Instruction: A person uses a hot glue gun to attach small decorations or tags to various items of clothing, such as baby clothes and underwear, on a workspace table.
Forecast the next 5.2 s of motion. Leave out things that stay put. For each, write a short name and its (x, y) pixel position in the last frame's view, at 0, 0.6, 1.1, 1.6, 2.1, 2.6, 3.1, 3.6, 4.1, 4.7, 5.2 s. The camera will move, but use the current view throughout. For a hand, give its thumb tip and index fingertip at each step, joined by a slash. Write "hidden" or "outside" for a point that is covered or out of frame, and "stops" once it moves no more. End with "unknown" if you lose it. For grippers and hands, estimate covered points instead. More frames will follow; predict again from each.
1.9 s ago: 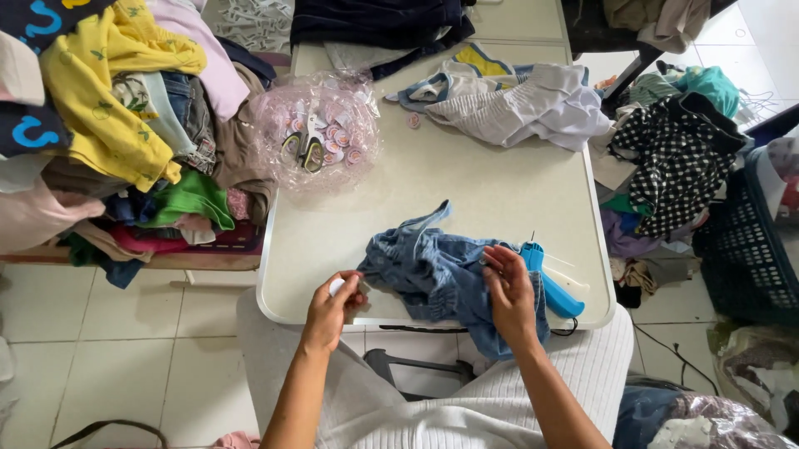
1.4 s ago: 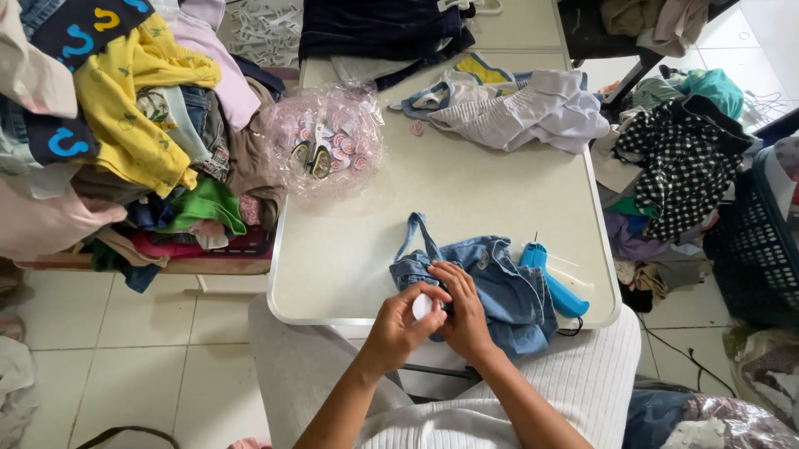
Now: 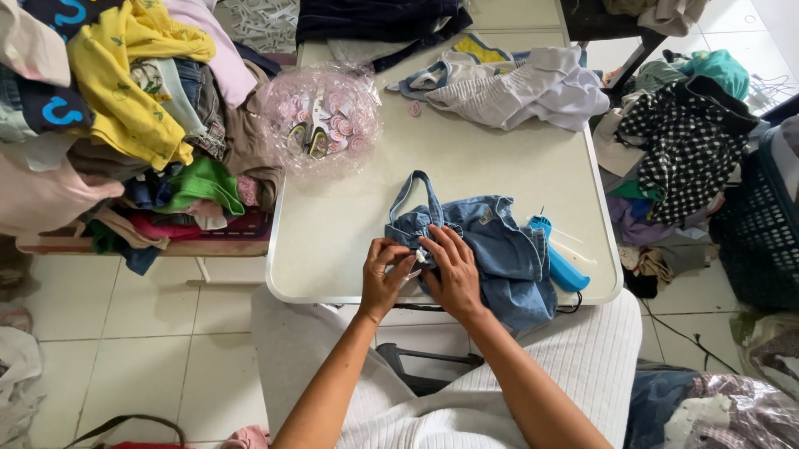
blue denim strap dress: (481, 256) (482, 256) (483, 255) (483, 256) (483, 255) (481, 255) (457, 260) (468, 259) (460, 256) (459, 258) (507, 127)
blue tagging gun: (556, 256) (556, 256) (556, 256) (556, 256) (556, 256) (556, 256) (556, 256) (553, 245) (560, 218) stops
round pink and white tag: (421, 256) (438, 263) (406, 272) (394, 298) (389, 297) (358, 293) (348, 287) stops
left hand: (412, 257)/(409, 253) (435, 281)/(415, 254) (417, 268)/(411, 252) (405, 291)/(407, 286) (405, 295)/(404, 293) (389, 286)/(380, 291) (372, 290)/(336, 249) (418, 283)/(411, 251) (406, 271)/(398, 247) (363, 229)/(355, 230) (317, 172)/(295, 166)
right hand: (423, 268)/(420, 239) (436, 268)/(426, 250) (422, 283)/(421, 282) (412, 293)/(410, 289) (410, 296)/(408, 284) (410, 295)/(423, 258) (496, 250)/(517, 222) (552, 275)/(562, 238) (553, 242)/(582, 210) (551, 238)/(552, 231) (653, 198)/(675, 202)

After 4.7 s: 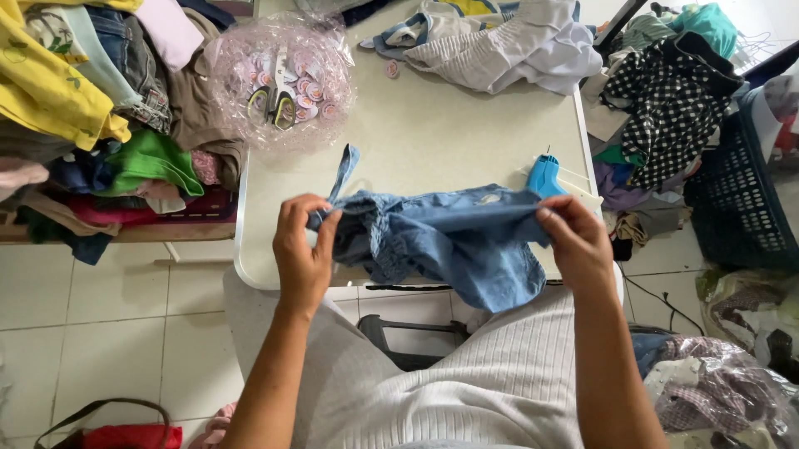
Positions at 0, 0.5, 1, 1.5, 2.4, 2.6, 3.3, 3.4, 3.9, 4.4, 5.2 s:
blue denim strap dress: (443, 237) (499, 92) (430, 205) (431, 204) (444, 222) (484, 240) (438, 193) (427, 207) (423, 209) (451, 234) (427, 185)
left hand: (337, 209)/(328, 211) (277, 150)/(248, 144) (344, 275)/(319, 235) (373, 273)/(375, 244) (393, 323)/(375, 264) (400, 297)/(395, 264) (331, 224)/(308, 229) (344, 273)/(329, 259) (336, 290)/(326, 279) (386, 281)/(382, 261) (374, 249)/(344, 243)
right hand: (539, 213)/(540, 205) (655, 174)/(680, 179) (518, 267)/(517, 247) (502, 277)/(499, 252) (526, 262)/(524, 256) (555, 297)/(568, 292) (586, 240)/(586, 237) (561, 261)/(555, 259) (532, 259)/(526, 251) (577, 320)/(584, 317) (496, 237)/(511, 198)

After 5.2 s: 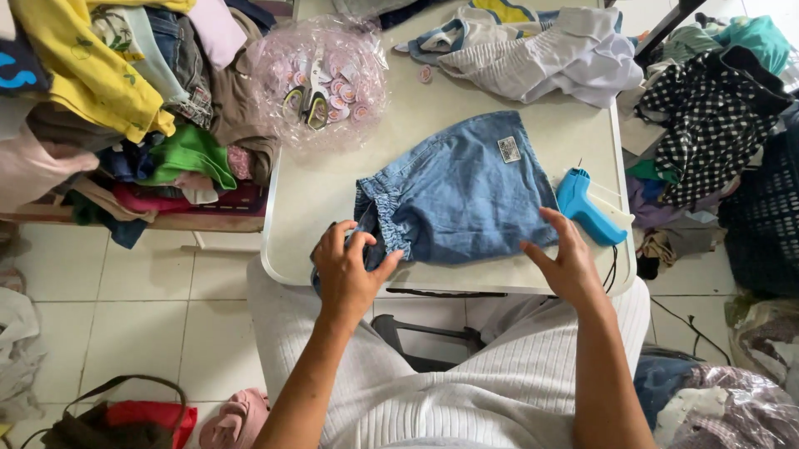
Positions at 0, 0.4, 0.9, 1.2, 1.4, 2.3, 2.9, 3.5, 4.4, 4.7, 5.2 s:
blue denim strap dress: (456, 193) (443, 195) (426, 187) (425, 183) (424, 183) (422, 188) (427, 193) (418, 237) (442, 222) (439, 223) (449, 225)
left hand: (399, 254)/(370, 246) (345, 228)/(338, 222) (339, 231)/(318, 210) (359, 240)/(331, 226) (363, 241)/(337, 228) (351, 235)/(334, 218) (367, 258)/(358, 249) (388, 269)/(376, 255) (366, 282)/(339, 253) (367, 261)/(340, 228) (355, 256)/(337, 228)
right hand: (522, 250)/(541, 212) (517, 264)/(528, 236) (497, 235)/(509, 216) (491, 228)/(505, 203) (491, 229)/(505, 204) (493, 230)/(507, 199) (492, 231)/(509, 197) (489, 256)/(496, 244) (513, 293)/(530, 268) (521, 273)/(532, 253) (561, 267)/(555, 256)

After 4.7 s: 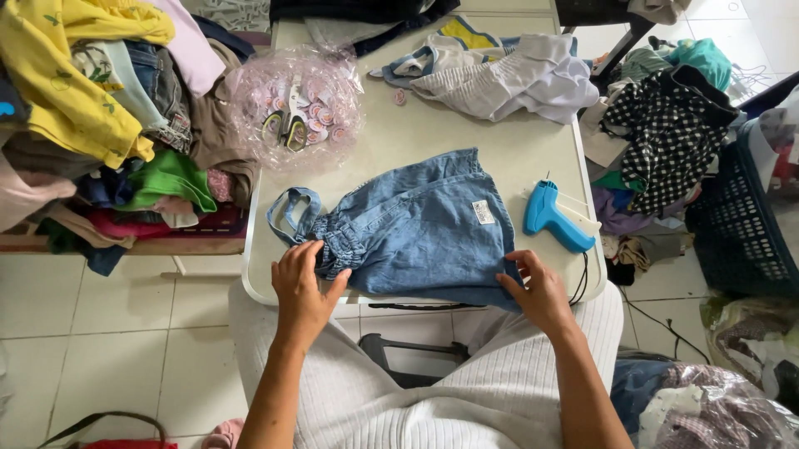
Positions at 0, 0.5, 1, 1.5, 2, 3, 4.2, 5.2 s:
blue denim strap dress: (418, 234) (428, 236) (426, 259) (418, 259) (427, 251) (427, 169) (420, 230) (426, 231)
left hand: (349, 274)/(322, 243) (337, 270)/(319, 243) (346, 296)/(329, 256) (337, 279)/(334, 276) (328, 235)/(323, 235) (345, 191)/(338, 174) (366, 281)/(355, 251) (369, 278)/(355, 250)
right hand: (499, 280)/(510, 259) (537, 272)/(530, 261) (513, 261)/(519, 244) (500, 242)/(500, 237) (477, 185)/(487, 164) (564, 149)/(559, 154) (488, 288)/(494, 275) (527, 285)/(504, 277)

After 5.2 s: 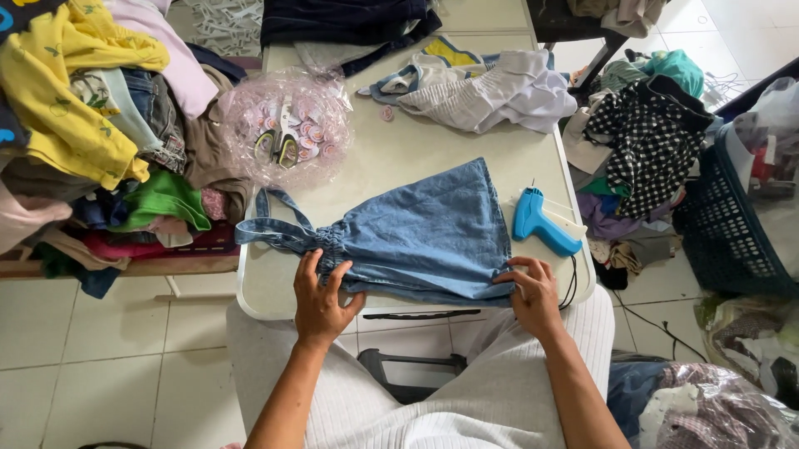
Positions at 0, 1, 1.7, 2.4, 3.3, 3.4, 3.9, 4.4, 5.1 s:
left hand: (364, 289)/(348, 262) (363, 289)/(349, 262) (362, 290)/(348, 263) (361, 289)/(347, 263) (358, 289)/(347, 262) (358, 289)/(347, 262) (347, 293)/(335, 281) (348, 284)/(335, 283) (294, 280)/(274, 266)
right hand: (520, 290)/(496, 283) (503, 294)/(496, 281) (498, 296)/(494, 281) (486, 303)/(494, 280) (490, 308)/(492, 279) (490, 306)/(492, 280) (490, 312)/(495, 305) (472, 241)/(488, 204) (414, 280)/(421, 240)

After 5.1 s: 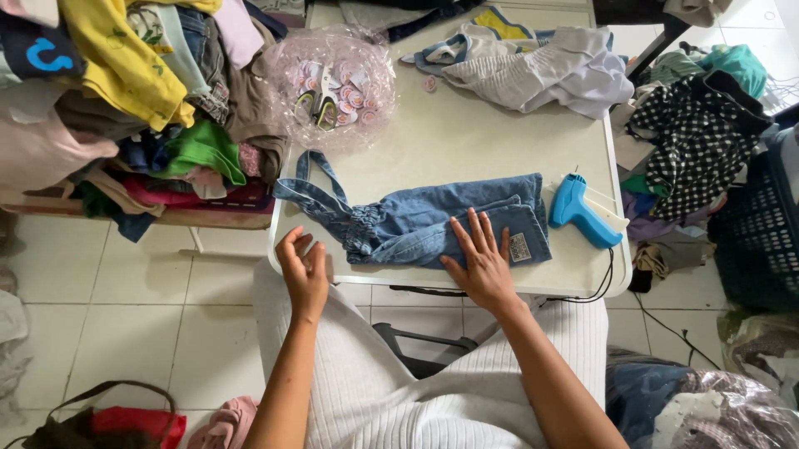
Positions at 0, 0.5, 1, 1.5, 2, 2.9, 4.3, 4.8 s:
blue denim strap dress: (443, 224) (441, 223) (455, 226) (456, 229) (458, 232) (463, 229) (455, 239) (458, 235)
round pink and white tag: hidden hidden hidden hidden hidden hidden (393, 275) (408, 265)
left hand: (321, 247)/(303, 231) (424, 272)/(442, 247) (433, 293)/(442, 290) (410, 275)/(392, 258) (368, 264)/(374, 253) (400, 265)/(394, 246) (380, 276)/(384, 275) (407, 284)/(405, 271)
right hand: (440, 259)/(451, 220) (441, 262)/(450, 221) (438, 266)/(444, 228) (421, 266)/(425, 257) (480, 247)/(474, 249) (451, 265)/(448, 245) stops

